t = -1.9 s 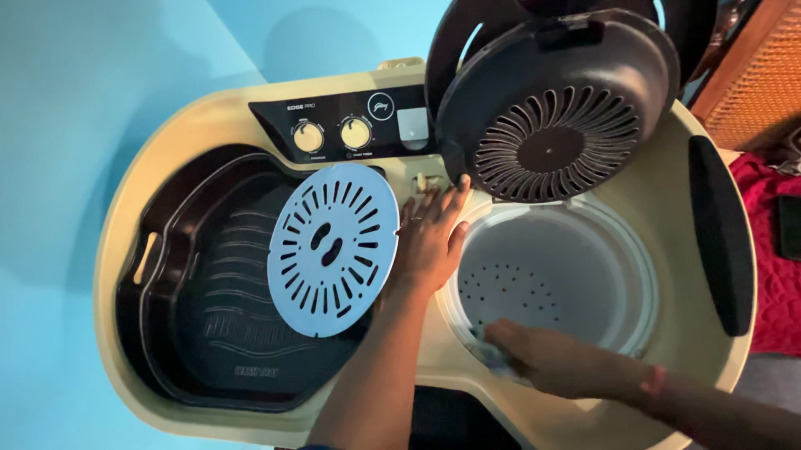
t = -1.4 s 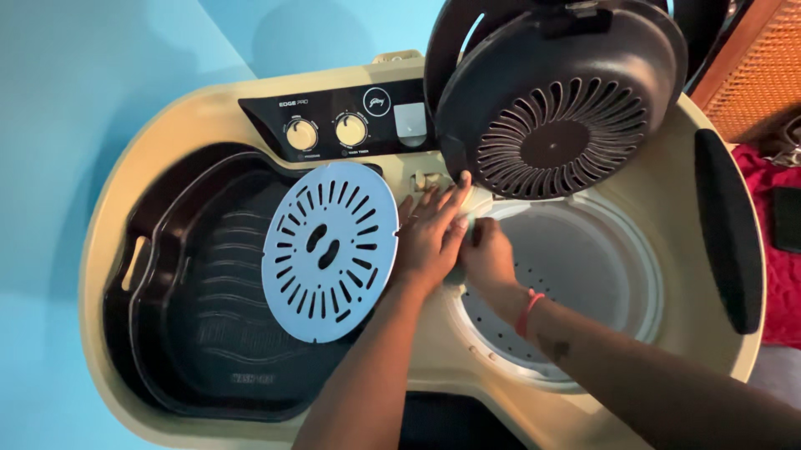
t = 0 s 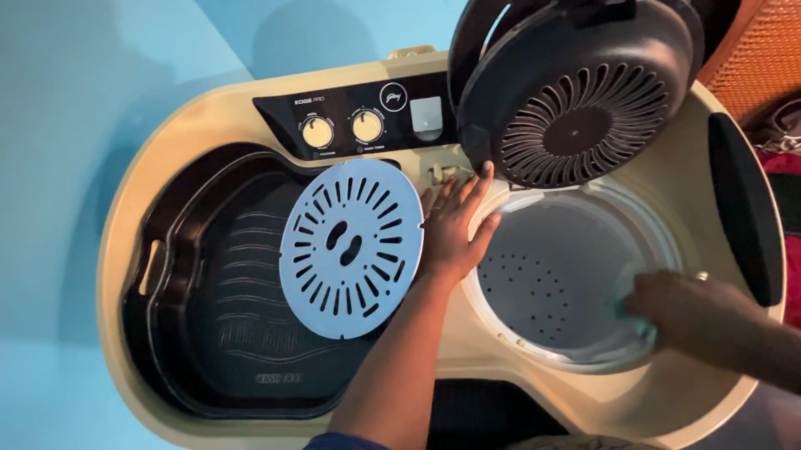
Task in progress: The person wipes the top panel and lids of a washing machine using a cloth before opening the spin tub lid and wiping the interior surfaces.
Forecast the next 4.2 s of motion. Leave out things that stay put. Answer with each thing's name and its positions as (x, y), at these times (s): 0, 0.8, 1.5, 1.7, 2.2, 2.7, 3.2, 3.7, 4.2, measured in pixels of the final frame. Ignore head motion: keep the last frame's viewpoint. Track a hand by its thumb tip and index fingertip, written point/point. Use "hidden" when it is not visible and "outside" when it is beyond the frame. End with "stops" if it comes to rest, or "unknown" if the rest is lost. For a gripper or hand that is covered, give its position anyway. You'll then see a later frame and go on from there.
multicolored cleaning cloth: (638, 323) (503, 203) (548, 199) (571, 202) (630, 270) (524, 339) (511, 328) (511, 322) (511, 316)
right hand: (654, 323)/(626, 312) (506, 264)/(487, 252) (575, 235)/(553, 207) (596, 221)/(584, 206) (661, 265)/(661, 258) (530, 335)/(537, 337) (506, 339)/(511, 316) (615, 329)/(621, 310) (514, 325)/(519, 303)

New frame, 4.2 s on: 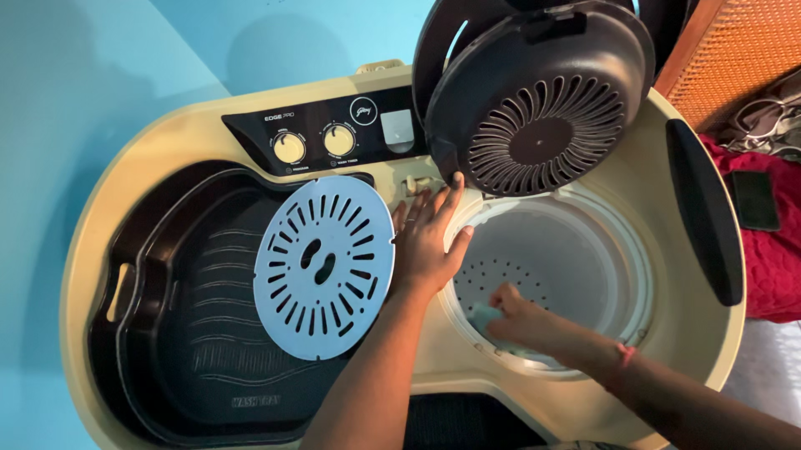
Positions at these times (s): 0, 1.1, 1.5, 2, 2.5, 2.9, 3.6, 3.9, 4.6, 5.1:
multicolored cleaning cloth: (486, 321) (499, 222) (473, 240) (494, 326) (525, 261) (553, 201) (567, 358) (465, 280) (613, 328) (585, 185)
right hand: (488, 330)/(493, 308) (515, 209)/(511, 202) (466, 245)/(462, 246) (507, 339)/(488, 324) (598, 316)/(596, 313) (542, 239)/(528, 216) (555, 341)/(563, 345) (465, 280)/(455, 278) (657, 370)/(596, 335) (627, 225)/(603, 190)

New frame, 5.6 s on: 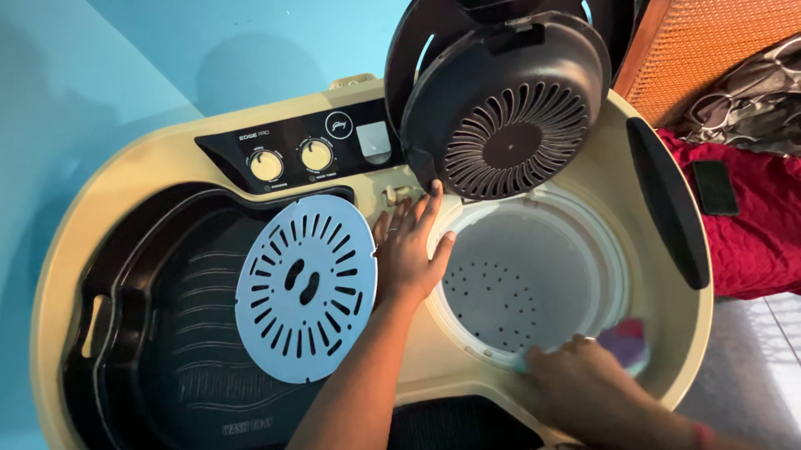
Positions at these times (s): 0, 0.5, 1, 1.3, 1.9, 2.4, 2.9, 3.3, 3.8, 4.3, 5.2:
multicolored cleaning cloth: (616, 347) (428, 323) (588, 242) (524, 201) (463, 264) (462, 285) (451, 284) (494, 346) (443, 269) (499, 353) (575, 192)
right hand: (545, 387)/(550, 378) (440, 344)/(440, 313) (604, 274)/(604, 251) (527, 206)/(543, 190) (444, 293)/(437, 283) (451, 272)/(442, 253) (435, 297)/(436, 262) (493, 366)/(494, 355) (433, 282)/(422, 255) (529, 382)/(507, 369) (585, 230)/(582, 221)

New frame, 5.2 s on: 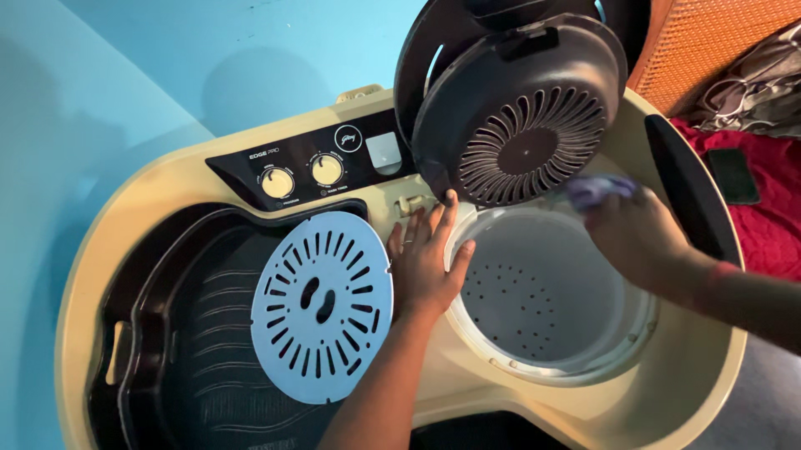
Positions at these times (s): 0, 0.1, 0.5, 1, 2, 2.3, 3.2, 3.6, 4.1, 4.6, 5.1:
multicolored cleaning cloth: (596, 191) (620, 210) (517, 371) (468, 240) (478, 259) (466, 286) (622, 185) (629, 209) (529, 353) (480, 357) (605, 216)
right hand: (609, 231)/(605, 222) (629, 260)/(632, 258) (516, 358)/(513, 365) (480, 224)/(465, 213) (501, 250)/(489, 241) (462, 293)/(446, 283) (624, 221)/(613, 196) (623, 244)/(619, 224) (538, 395)/(533, 371) (516, 403)/(491, 381) (637, 244)/(623, 228)

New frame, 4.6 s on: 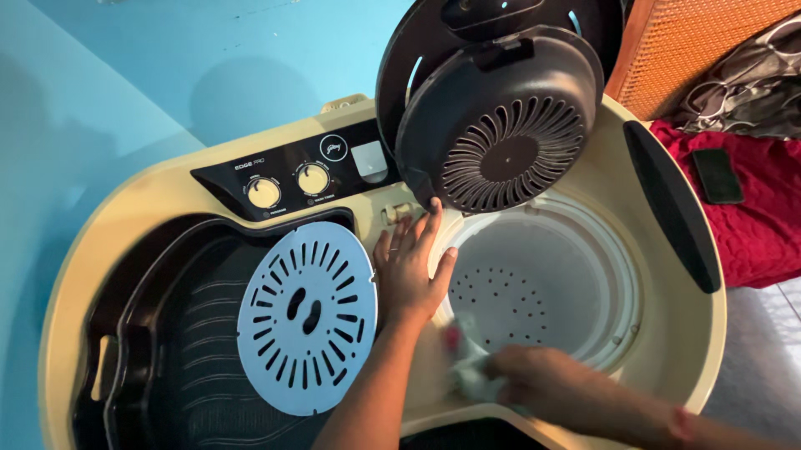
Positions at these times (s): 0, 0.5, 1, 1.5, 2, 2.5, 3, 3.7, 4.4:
multicolored cleaning cloth: (469, 360) (589, 218) (591, 207) (607, 354) (718, 172) (694, 212) (668, 250) (611, 187) (620, 317)
right hand: (505, 405)/(481, 384) (620, 245)/(606, 230) (617, 246)/(610, 221) (613, 337)/(615, 332) (717, 206)/(707, 204) (716, 199)/(709, 206) (690, 233)/(697, 223) (558, 251)/(591, 187) (603, 348)/(609, 319)

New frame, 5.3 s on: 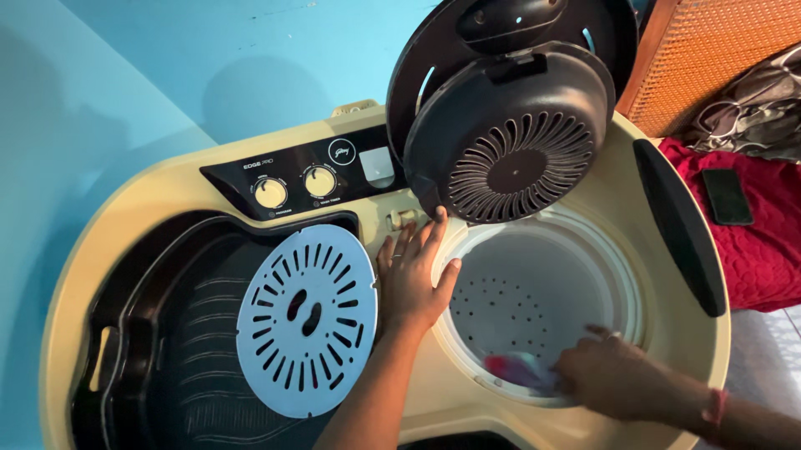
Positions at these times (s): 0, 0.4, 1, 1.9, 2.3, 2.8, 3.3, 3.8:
multicolored cleaning cloth: (526, 370) (577, 310) (458, 333) (608, 291) (581, 235) (470, 365) (477, 218) (525, 81)
left hand: (457, 262)/(441, 210) (457, 261)/(441, 207) (457, 262)/(442, 209) (457, 264)/(442, 209) (455, 261)/(440, 209) (454, 257)/(438, 210) (452, 256)/(439, 213) (474, 172)/(444, 118)
right hand: (567, 390)/(570, 389) (580, 316)/(598, 300) (463, 326)/(452, 307) (607, 273)/(607, 259) (602, 251)/(598, 238) (476, 359)/(470, 356) (480, 245)/(474, 217) (485, 158)/(480, 103)

